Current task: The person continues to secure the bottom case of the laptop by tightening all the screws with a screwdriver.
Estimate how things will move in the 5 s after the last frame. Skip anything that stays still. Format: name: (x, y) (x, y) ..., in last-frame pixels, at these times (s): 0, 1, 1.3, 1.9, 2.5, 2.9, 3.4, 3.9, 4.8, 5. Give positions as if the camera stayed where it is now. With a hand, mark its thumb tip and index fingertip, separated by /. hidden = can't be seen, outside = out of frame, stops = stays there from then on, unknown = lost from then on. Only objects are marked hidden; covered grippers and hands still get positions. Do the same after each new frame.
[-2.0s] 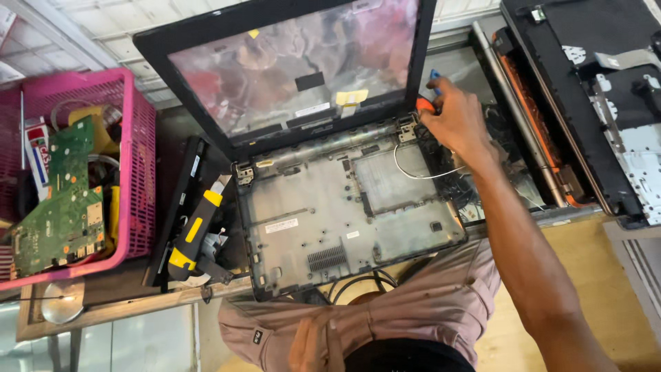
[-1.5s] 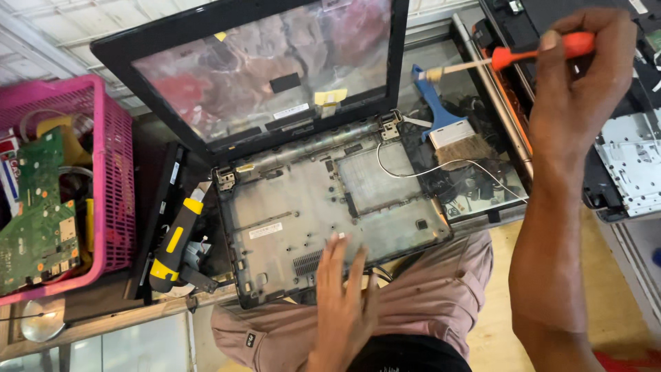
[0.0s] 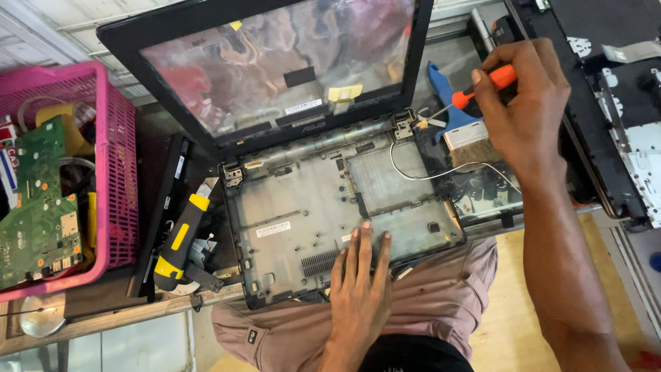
orange and black screwdriver: (462, 99) (444, 92) (429, 95) (437, 101) (436, 101) (417, 102) (437, 96) (456, 97) (434, 102) (434, 104)
left hand: (383, 268)/(386, 235) (370, 280)/(381, 247) (434, 107)/(438, 78) (428, 106)/(435, 110) (441, 113)/(427, 115) (431, 114)/(427, 106) (434, 123)/(428, 111) (382, 134)/(398, 130) stops
right hand: (481, 74)/(488, 68) (432, 67)/(471, 55) (420, 66)/(442, 53) (440, 79)/(439, 66) (441, 80)/(439, 64) (514, 74)/(503, 83) (427, 88)/(438, 60) (467, 61)/(488, 39) (450, 64)/(468, 55) (447, 66)/(467, 58)

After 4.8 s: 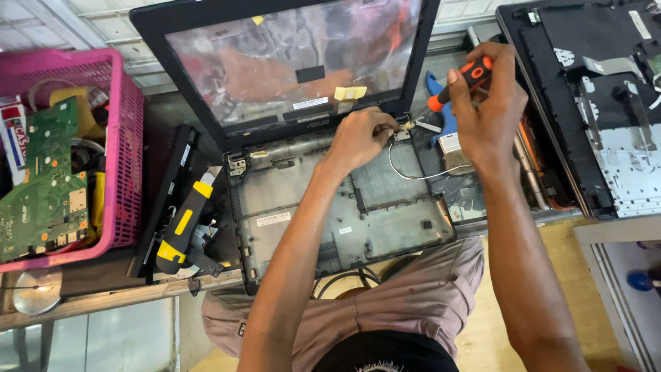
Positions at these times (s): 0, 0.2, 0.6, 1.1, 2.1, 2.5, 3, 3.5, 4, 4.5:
orange and black screwdriver: (439, 101) (439, 103) (425, 100) (416, 103) (444, 86) (444, 90) (442, 94) (438, 95) (440, 94) (427, 91)
left hand: (382, 131)/(399, 131) (385, 131)/(401, 130) (396, 126)/(407, 124) (399, 118)/(411, 120) (382, 115)/(396, 103) (382, 118)/(396, 111) (386, 117)/(401, 106) (388, 117)/(400, 108) (389, 119)/(400, 110) (412, 118)/(416, 101)
right hand: (453, 69)/(470, 62) (451, 72)/(469, 65) (412, 70)/(474, 90) (447, 96)/(413, 96) (430, 89)/(440, 79) (429, 91)/(441, 81) (426, 93)/(435, 85) (422, 95)/(432, 88) (427, 93)/(435, 86) (414, 95)/(425, 84)

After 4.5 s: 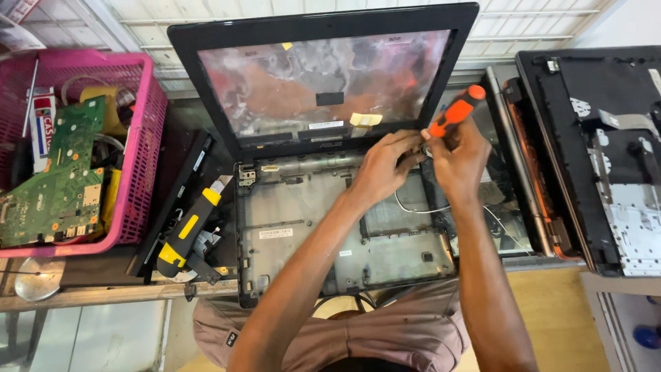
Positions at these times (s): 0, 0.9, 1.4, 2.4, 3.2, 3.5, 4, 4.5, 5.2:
orange and black screwdriver: (439, 128) (431, 124) (434, 128) (235, 164) (217, 152) (228, 157) (227, 150) (198, 167) (234, 154)
left hand: (422, 152)/(428, 137) (410, 148)/(417, 147) (410, 145)/(422, 142) (326, 252)/(293, 214) (322, 252)/(289, 214) (319, 253)/(289, 216) (146, 128)/(164, 121) unknown
right hand: (426, 130)/(438, 122) (431, 108)/(419, 92) (455, 120)/(422, 99) (243, 142)/(237, 137) (192, 137)/(222, 135) (238, 150)/(230, 141) (209, 130)/(206, 116) (189, 134)/(185, 151) (219, 116)/(233, 117)

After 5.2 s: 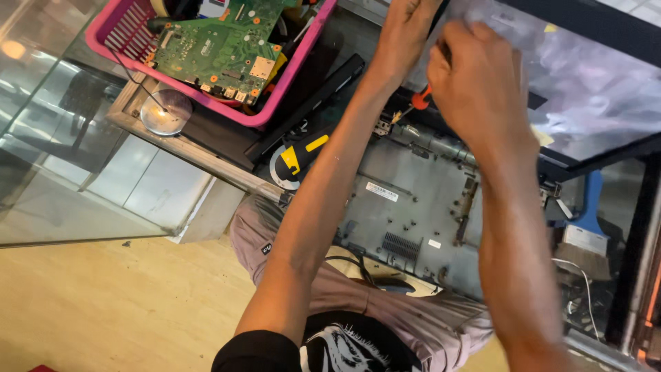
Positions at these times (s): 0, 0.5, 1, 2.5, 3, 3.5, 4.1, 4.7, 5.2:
orange and black screwdriver: (420, 100) (422, 105) (418, 104) (417, 90) (448, 105) outside (657, 230) (640, 227) (640, 223)
right hand: (437, 56)/(447, 63) (426, 85)/(430, 85) (429, 92)/(414, 94) (414, 85)/(425, 83) (455, 109)/(446, 85) outside outside outside outside

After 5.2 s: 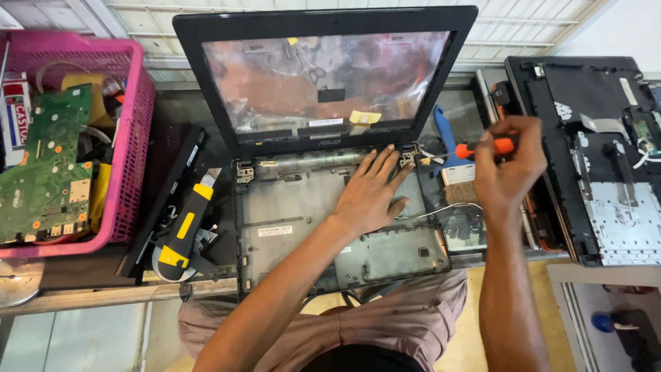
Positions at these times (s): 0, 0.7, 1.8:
orange and black screwdriver: (464, 151) (450, 138) (447, 135)
left hand: (411, 201)/(411, 164) (404, 202)/(409, 169) (447, 146)/(439, 141)
right hand: (489, 135)/(495, 130) (465, 132)/(461, 121) (477, 130)/(480, 78)

